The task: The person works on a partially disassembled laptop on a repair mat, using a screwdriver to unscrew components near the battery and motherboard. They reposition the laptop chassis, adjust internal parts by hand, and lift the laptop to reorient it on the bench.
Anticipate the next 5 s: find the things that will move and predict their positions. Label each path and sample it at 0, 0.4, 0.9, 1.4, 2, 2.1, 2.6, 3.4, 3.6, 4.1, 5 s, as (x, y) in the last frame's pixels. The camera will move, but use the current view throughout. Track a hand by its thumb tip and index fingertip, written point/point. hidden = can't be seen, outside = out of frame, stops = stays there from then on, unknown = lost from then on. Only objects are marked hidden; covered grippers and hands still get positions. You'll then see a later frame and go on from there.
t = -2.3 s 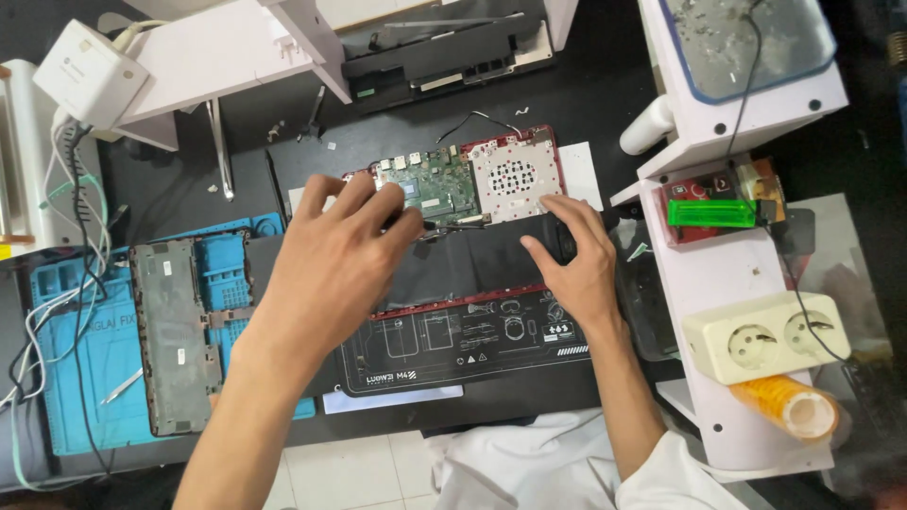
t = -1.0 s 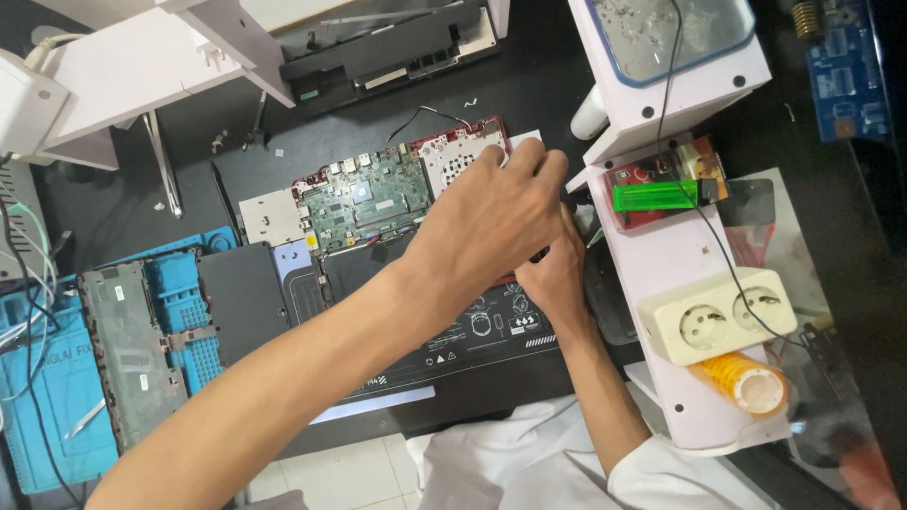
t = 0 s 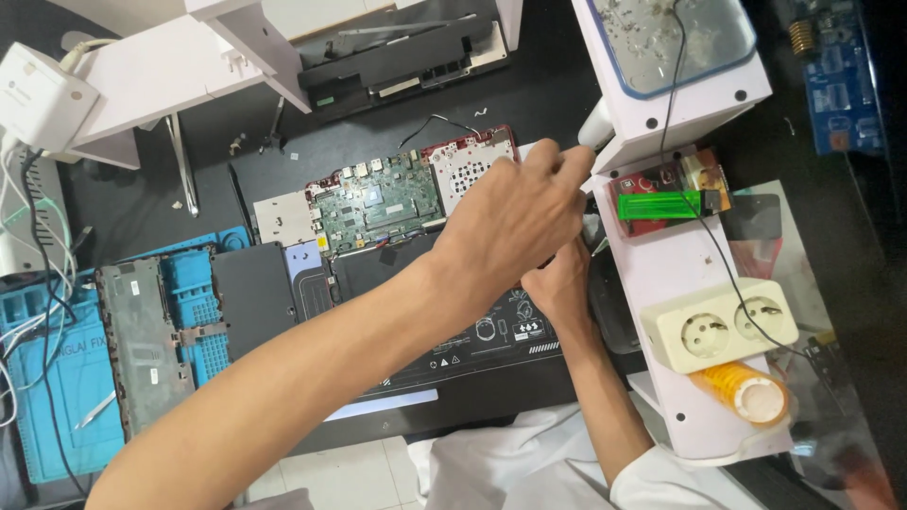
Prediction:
red laptop chassis with motherboard and battery: (414, 229) (414, 229) (414, 229) (414, 229) (414, 229) (414, 229) (394, 255) (380, 252) (385, 250) (389, 240) (402, 233)
black-handled screwdriver: hidden hidden hidden hidden hidden hidden (284, 224) (275, 277) (275, 277) (264, 275) (281, 285)
left hand: (518, 217)/(523, 208) (530, 214)/(530, 210) (530, 217)/(533, 208) (528, 216)/(533, 203) (547, 206)/(541, 206) (543, 204)/(536, 206) (250, 256)/(260, 267) (274, 314)/(295, 312) (272, 310)/(296, 306) (261, 302)/(287, 295) (274, 308)/(271, 306)
right hand: (514, 244)/(540, 211) (512, 246)/(537, 216) (508, 243)/(533, 211) (506, 244)/(533, 211) (509, 242)/(538, 213) (507, 244)/(535, 214) (503, 249)/(523, 214) (518, 243)/(520, 204) (523, 244)/(522, 202) (531, 245)/(528, 200) (531, 228)/(524, 199)

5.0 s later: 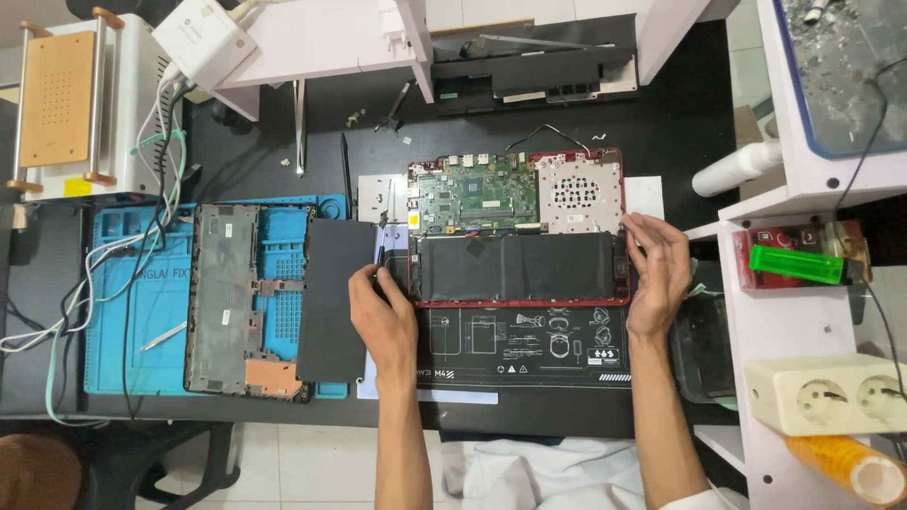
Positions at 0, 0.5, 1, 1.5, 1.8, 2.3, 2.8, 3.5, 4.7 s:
black laptop bottom cover with cutouts: (251, 300) (251, 300) (251, 300) (251, 300) (251, 300) (255, 303) (236, 296) (287, 296) (342, 267)
small flat black access panel: (333, 299) (333, 299) (338, 293) (328, 290) (333, 284) (371, 228) stops
left hand: (382, 273)/(376, 271) (393, 274)/(378, 268) (353, 325)/(285, 319) (297, 322)/(295, 313) (306, 322)/(305, 306) (317, 350)/(302, 331) (272, 353)/(261, 345) (324, 376)/(318, 366) (252, 344)/(249, 330)
right hand: (655, 247)/(647, 220) (652, 247)/(641, 222) (652, 247)/(640, 224) (646, 244)/(636, 222) (645, 244)/(634, 221) (646, 245)/(633, 223) (648, 242)/(637, 220) (338, 216)/(331, 202) (450, 204)/(432, 182)

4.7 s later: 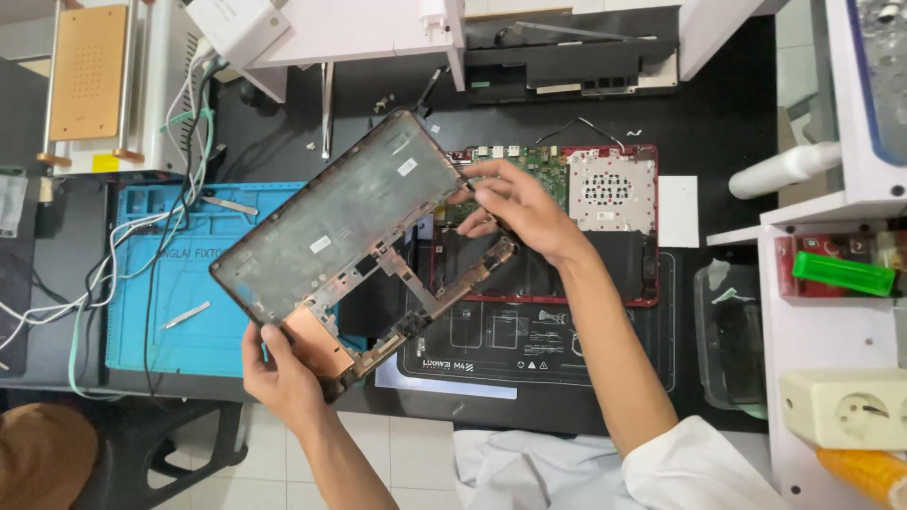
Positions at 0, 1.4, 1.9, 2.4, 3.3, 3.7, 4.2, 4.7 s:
black laptop bottom cover with cutouts: (361, 255) (558, 259) (552, 225) (567, 223) (562, 214) (557, 212) stops
left hand: (269, 328)/(266, 314) (416, 282)/(398, 249) (401, 269)/(407, 244) (456, 242)/(442, 211) (462, 237)/(445, 209) (452, 228)/(437, 202) (449, 230)/(434, 203) (442, 227)/(428, 200)
right hand: (481, 197)/(462, 174) (676, 222)/(683, 211) (702, 214)/(697, 190) (662, 215)/(663, 181) (652, 221)/(665, 182) (646, 224)/(670, 184) (641, 224)/(665, 180) (646, 228)/(675, 183)

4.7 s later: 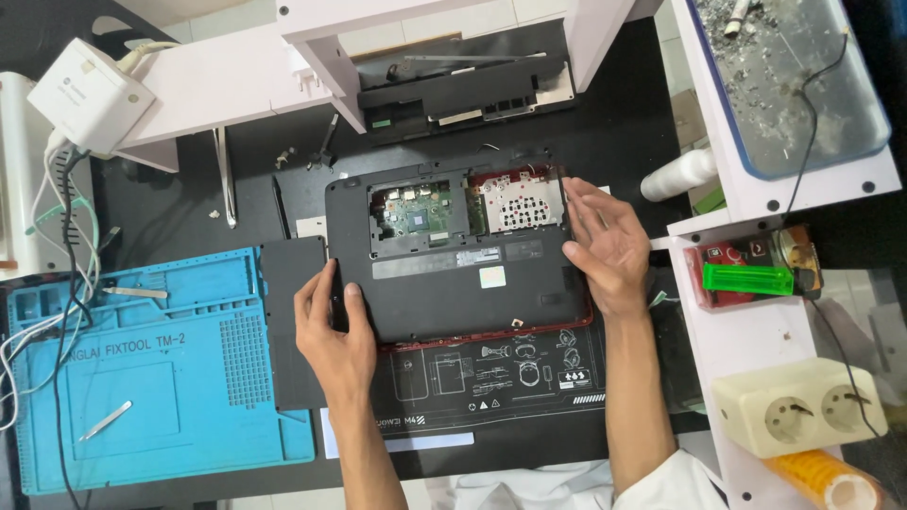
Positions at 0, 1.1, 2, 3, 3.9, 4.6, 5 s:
black laptop bottom cover with cutouts: (456, 255) (438, 299) (380, 328) (399, 320) stops
left hand: (351, 288)/(331, 262) (328, 336)/(306, 311) (277, 375)/(265, 354) (307, 300)/(291, 283) (464, 205)/(482, 191) (460, 183)/(479, 174) (460, 181)/(472, 177)
right hand: (562, 249)/(581, 200) (530, 199)/(526, 157) (527, 179)/(529, 165) (541, 169)/(527, 161) (540, 174)/(521, 163) (513, 177)/(514, 164) (510, 173)/(514, 162)

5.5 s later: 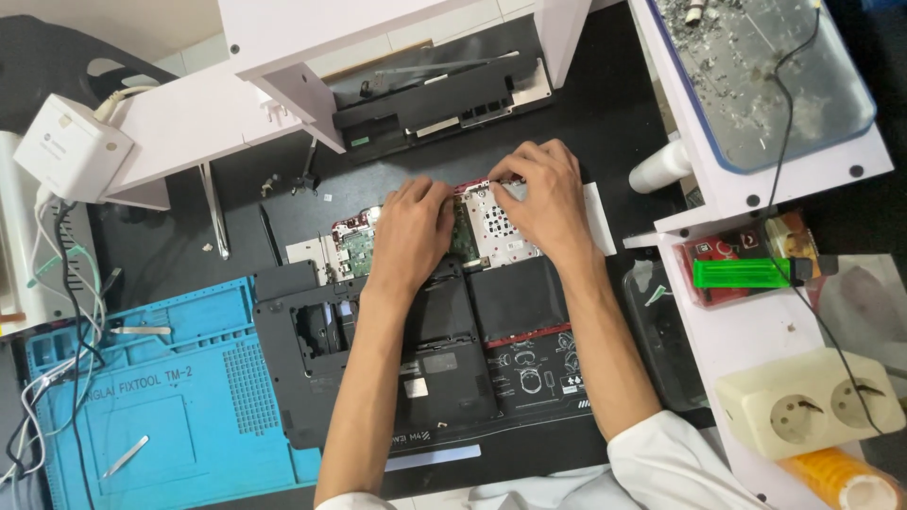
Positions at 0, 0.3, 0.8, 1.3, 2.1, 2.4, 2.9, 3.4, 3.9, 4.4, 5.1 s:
black laptop bottom cover with cutouts: (401, 351) (401, 351) (401, 351) (401, 351) (401, 351) (401, 351) (401, 351) (401, 351) (378, 374) stops
left hand: (450, 206)/(448, 201) (453, 196)/(447, 193) (458, 199)/(457, 192) (465, 192)/(460, 190) (452, 204)/(457, 196) (452, 226)/(462, 214) (456, 243)/(457, 222) (371, 311)/(363, 291) (306, 378)/(271, 365) stops
right hand: (493, 188)/(494, 181) (494, 189)/(495, 183) (493, 191)/(492, 182) (494, 194)/(485, 187) (498, 196)/(492, 189) (494, 199)/(483, 190) (482, 212)/(473, 203) (482, 227)/(477, 222) (482, 235)/(479, 225) (486, 246)/(478, 229) (482, 232)/(469, 209)

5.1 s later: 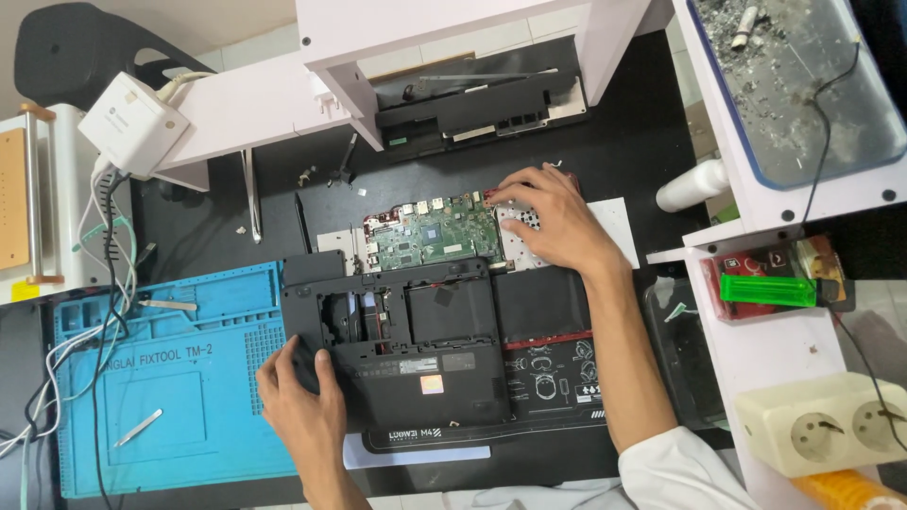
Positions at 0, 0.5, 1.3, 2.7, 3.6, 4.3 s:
black laptop bottom cover with cutouts: (397, 350) (394, 348) (392, 352) (473, 299) (469, 270) (478, 269)
left hand: (322, 353)/(294, 340) (320, 354)/(291, 341) (322, 355)/(278, 348) (376, 277)/(353, 260) (379, 267)/(358, 255) (383, 259)/(363, 250)
right hand: (506, 228)/(496, 206) (492, 214)/(491, 205) (518, 201)/(521, 192) (584, 236)/(586, 208) (583, 217)/(588, 199) (595, 221)/(595, 199)

